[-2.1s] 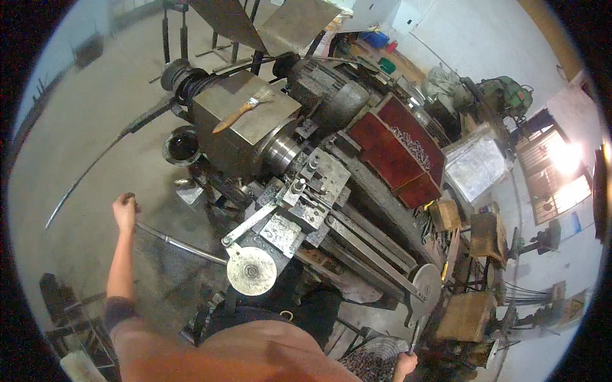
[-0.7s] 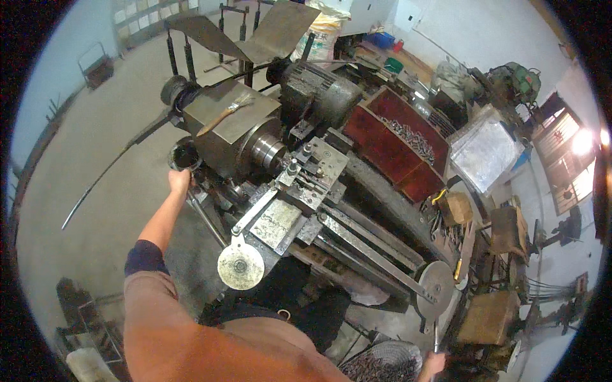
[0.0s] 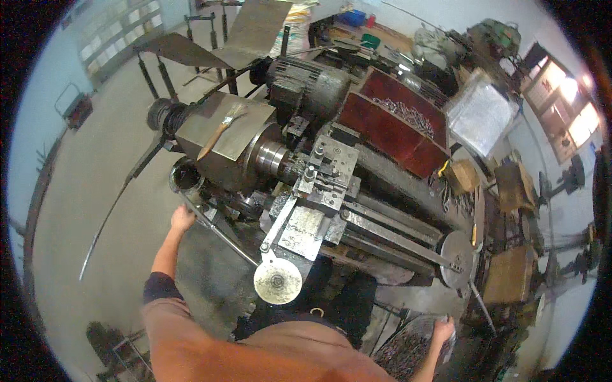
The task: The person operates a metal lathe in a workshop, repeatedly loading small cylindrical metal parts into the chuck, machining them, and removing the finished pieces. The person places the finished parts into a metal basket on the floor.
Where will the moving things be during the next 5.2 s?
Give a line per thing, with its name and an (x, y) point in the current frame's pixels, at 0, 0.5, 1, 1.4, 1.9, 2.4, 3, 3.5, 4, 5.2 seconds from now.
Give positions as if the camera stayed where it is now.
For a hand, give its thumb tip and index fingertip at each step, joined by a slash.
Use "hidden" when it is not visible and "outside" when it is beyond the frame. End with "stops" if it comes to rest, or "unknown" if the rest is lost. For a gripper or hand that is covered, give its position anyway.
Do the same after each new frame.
long curved steel collet lever: (119, 197) (119, 197) (116, 198) (126, 214) (140, 218) (148, 209) stops
small cylindrical metal part: hidden hidden hidden (281, 164) (310, 181) (368, 226) hidden hidden hidden hidden
small cylindrical metal part: hidden hidden hidden hidden hidden hidden hidden hidden (411, 334) (347, 252)
left hand: (194, 212)/(185, 209) (206, 215)/(202, 215) (130, 187)/(127, 181) (129, 225)/(120, 236) (148, 242)/(136, 243) (244, 224)/(241, 223) (241, 220)/(238, 217) (222, 208)/(220, 202) (224, 207)/(219, 199) (335, 262)/(333, 258)
right hand: (437, 322)/(449, 317) (443, 301)/(446, 294) (314, 180)/(310, 163) (286, 171)/(289, 164) (320, 212)/(310, 190) (372, 261)/(362, 233) (403, 157)/(405, 133) (418, 338)/(426, 333) (404, 340)/(410, 338) (353, 279)/(343, 267)

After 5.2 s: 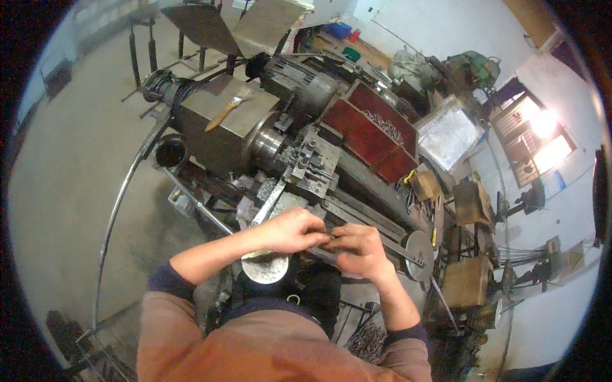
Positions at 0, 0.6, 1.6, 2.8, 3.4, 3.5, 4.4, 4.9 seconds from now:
long curved steel collet lever: (122, 191) (122, 191) (119, 188) (94, 163) (101, 167) stops
steel cross-slide lever with bright disc: (203, 209) (203, 209) (203, 209) (203, 209) (203, 209) (203, 209) (211, 224) (213, 221)
steel carriage lever with dark disc: (444, 301) (444, 301) (444, 301) (444, 301) (444, 301) (444, 301) (422, 312) (419, 313)
small cylindrical metal part: (330, 236) (283, 195) (287, 153) (295, 159) (284, 154) (284, 154) hidden hidden
left hand: (325, 241)/(320, 238) (269, 190)/(284, 206) (140, 182)/(132, 171) (72, 190)/(72, 186) (168, 192)/(167, 191) (164, 194)/(164, 191) (180, 178)/(176, 177) (182, 175)/(176, 174)
right hand: (340, 257)/(332, 245) (289, 222)/(277, 204) (289, 165)/(290, 157) (293, 169)/(289, 156) (406, 261)/(406, 247) (417, 268)/(419, 257) (418, 330)/(421, 331) (412, 331)/(417, 333)

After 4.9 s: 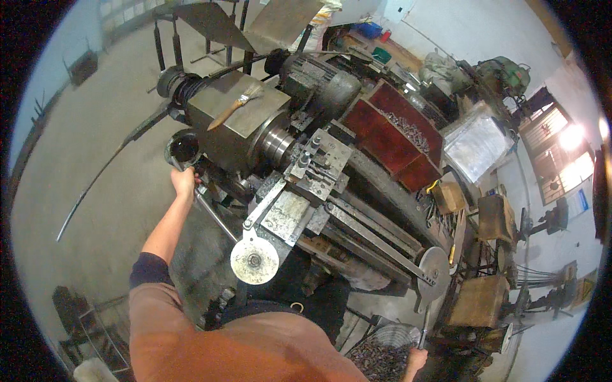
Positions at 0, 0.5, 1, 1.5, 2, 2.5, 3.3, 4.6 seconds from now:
steel cross-slide lever with bright disc: (214, 215) (207, 205) (183, 252) (188, 243) (184, 242) stops
steel carriage lever with dark disc: (424, 332) (438, 322) (429, 328) (425, 326) (449, 315) (454, 320) stops
left hand: (192, 167)/(187, 166) (178, 161)/(179, 165) (138, 235)/(137, 234) (141, 219)/(138, 217) (140, 224)/(141, 229) (186, 188)/(181, 183) (167, 170)/(168, 164) (283, 178)/(291, 185)
right hand: (413, 350)/(419, 353) (437, 332)/(441, 336) (421, 347)/(425, 350) (413, 346)/(419, 351) (445, 318)/(450, 320) (413, 329)/(425, 324) (376, 193)/(374, 172) (296, 216)/(289, 188)

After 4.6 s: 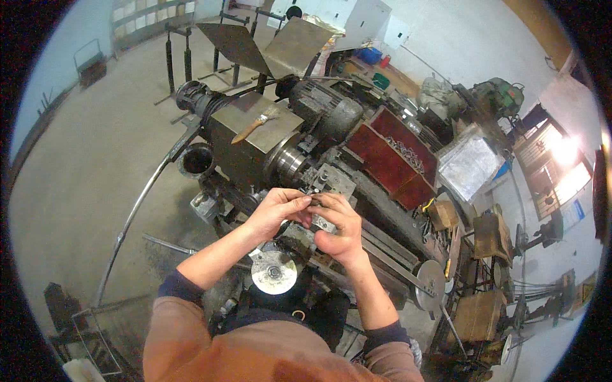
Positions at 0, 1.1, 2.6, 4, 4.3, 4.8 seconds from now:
long curved steel collet lever: (144, 191) (145, 192) (130, 165) stops
steel cross-slide lever with bright disc: (189, 252) (189, 252) (189, 252) (204, 256) (203, 255) (230, 231)
steel carriage lever with dark disc: (452, 328) hidden (458, 332) (426, 334) (438, 330) (430, 335)
left hand: (308, 198)/(313, 205) (137, 230)/(127, 227) (179, 205)/(179, 196) (148, 215)/(148, 211) (154, 223)/(156, 224) (200, 182)/(199, 182)
right hand: (318, 232)/(314, 207) (308, 179)/(304, 172) (444, 309)/(448, 306) (419, 352)/(421, 353) (436, 343)/(440, 345) (423, 352)/(427, 355)

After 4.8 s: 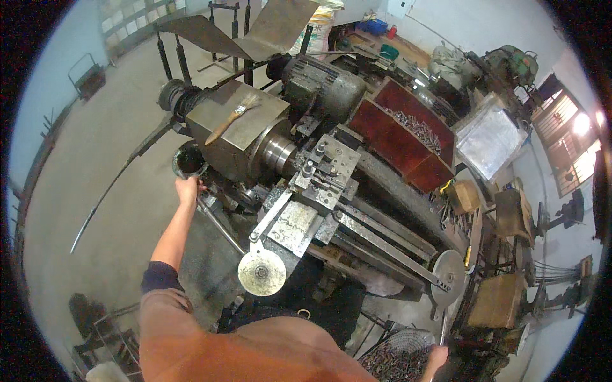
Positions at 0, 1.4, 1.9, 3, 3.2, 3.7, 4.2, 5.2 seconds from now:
long curved steel collet lever: (117, 178) (117, 178) (117, 178) (138, 190) (179, 190) stops
steel carriage lever with dark disc: (443, 330) (469, 330) stops
small cylindrical metal part: hidden hidden hidden (297, 175) (299, 250) (328, 289) (334, 287) hidden
left hand: (195, 177)/(193, 176) (207, 191)/(202, 194) (202, 204)/(200, 194) (144, 224)/(133, 215) (226, 236)/(229, 221) (322, 295)/(333, 286) (328, 292)/(335, 285) (240, 211)/(241, 202)
right hand: (437, 346)/(440, 350) (419, 337)/(425, 333) (442, 279)/(447, 268) (307, 200)/(300, 178) (304, 291)/(300, 257) (333, 326)/(323, 294) (338, 326)/(329, 294) (396, 219)/(400, 196)

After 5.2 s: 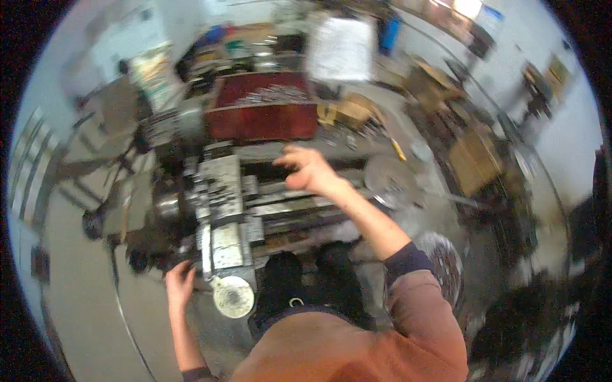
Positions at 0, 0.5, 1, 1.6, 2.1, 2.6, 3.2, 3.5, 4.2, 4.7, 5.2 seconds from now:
long curved steel collet lever: (118, 294) (118, 294) (118, 294) (118, 294) (118, 294) (118, 294) (118, 294) (118, 294) (100, 309) (115, 309) (115, 312)
small cylindrical metal part: hidden hidden (415, 263) (406, 245) (298, 239) (285, 248) (193, 209) (197, 199) (199, 199) (197, 198) (190, 206)
left hand: (191, 269)/(188, 262) (186, 270)/(181, 262) (183, 268)/(177, 263) (181, 269)/(178, 262) (290, 239)/(292, 241) (281, 252)/(278, 251) (158, 267)/(149, 253) (130, 342)/(122, 338) (107, 340)/(107, 340) (121, 344)/(118, 343) (175, 292)/(169, 292)
right hand: (293, 178)/(281, 159) (432, 266)/(433, 263) (413, 266)/(417, 265) (403, 259)/(405, 243) (319, 276)/(300, 244) (307, 264)/(288, 256) (209, 216)/(199, 212) (206, 203)/(201, 199) (204, 205)/(205, 198) (202, 204)/(201, 199) (293, 201)/(277, 185)

